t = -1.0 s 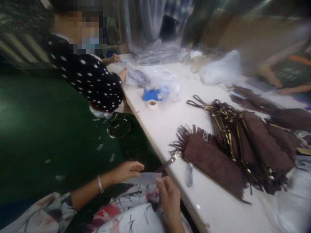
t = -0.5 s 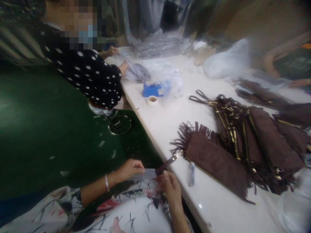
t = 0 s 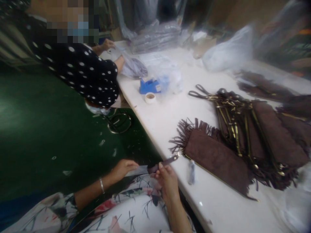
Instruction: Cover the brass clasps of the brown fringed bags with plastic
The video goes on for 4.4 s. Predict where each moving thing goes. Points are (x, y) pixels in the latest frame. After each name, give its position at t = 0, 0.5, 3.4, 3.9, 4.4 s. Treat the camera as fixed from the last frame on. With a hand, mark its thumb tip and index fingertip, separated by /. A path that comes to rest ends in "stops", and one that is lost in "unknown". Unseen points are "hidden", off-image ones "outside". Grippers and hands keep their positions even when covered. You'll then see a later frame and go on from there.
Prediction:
long clear plastic sleeve: (137, 171) (139, 172) hidden hidden (170, 177)
right hand: (161, 165)/(162, 170) (162, 164)/(163, 170) outside unknown

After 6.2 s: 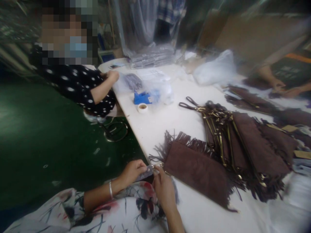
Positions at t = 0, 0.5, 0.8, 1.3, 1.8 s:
brown fringed bag with wrist strap: (198, 172) (194, 172) (194, 172) (194, 172) (191, 170)
long clear plastic sleeve: (144, 173) (146, 182) (147, 178) (146, 177) (144, 178)
left hand: (147, 168)/(147, 170) (152, 172)/(150, 174) stops
right hand: (157, 173)/(155, 167) (155, 178)/(152, 180) (159, 174)/(158, 176) (162, 171)/(162, 173) (156, 182)/(154, 175)

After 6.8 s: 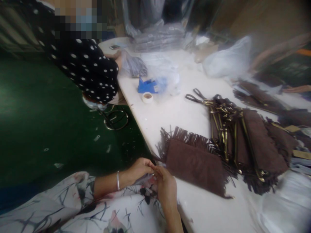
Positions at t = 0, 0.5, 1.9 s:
right hand: (160, 176)/(152, 167) (158, 173)/(156, 169) (158, 177)/(162, 179)

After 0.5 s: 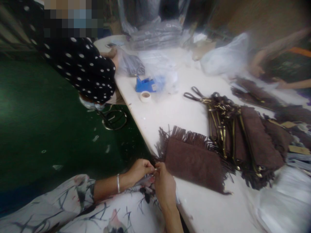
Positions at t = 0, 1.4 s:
right hand: (158, 172)/(155, 168) (158, 177)/(162, 178)

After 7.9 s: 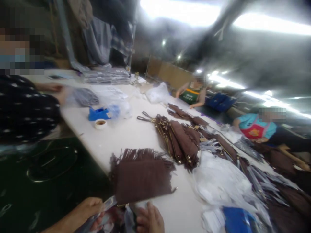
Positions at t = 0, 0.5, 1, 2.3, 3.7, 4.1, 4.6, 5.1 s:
brown fringed bag with wrist strap: (143, 179) (135, 187) (155, 187) (150, 178) (151, 177) (150, 177) stops
long clear plastic sleeve: (96, 216) hidden hidden (100, 229) (100, 227) (99, 227) (91, 232) (91, 230)
right hand: (150, 201)/(146, 205) (142, 197)/(140, 192) (162, 193)/(159, 189) (115, 216)/(112, 228) (117, 214)/(113, 224) (115, 214)/(111, 227) (113, 209)/(110, 220) (117, 224)/outside

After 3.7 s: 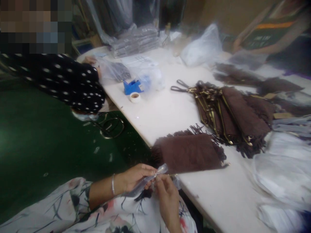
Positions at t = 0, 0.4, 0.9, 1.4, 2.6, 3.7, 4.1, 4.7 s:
brown fringed bag with wrist strap: (191, 153) (190, 153) (188, 154) (188, 154) hidden hidden hidden (199, 141)
long clear plastic sleeve: (146, 182) (144, 182) (137, 181) (138, 179) hidden hidden hidden (146, 135)
right hand: (158, 177)/(156, 182) (156, 176)/(154, 183) (155, 172)/(153, 178) (159, 183)/(158, 191) (188, 180)/(187, 176) unknown

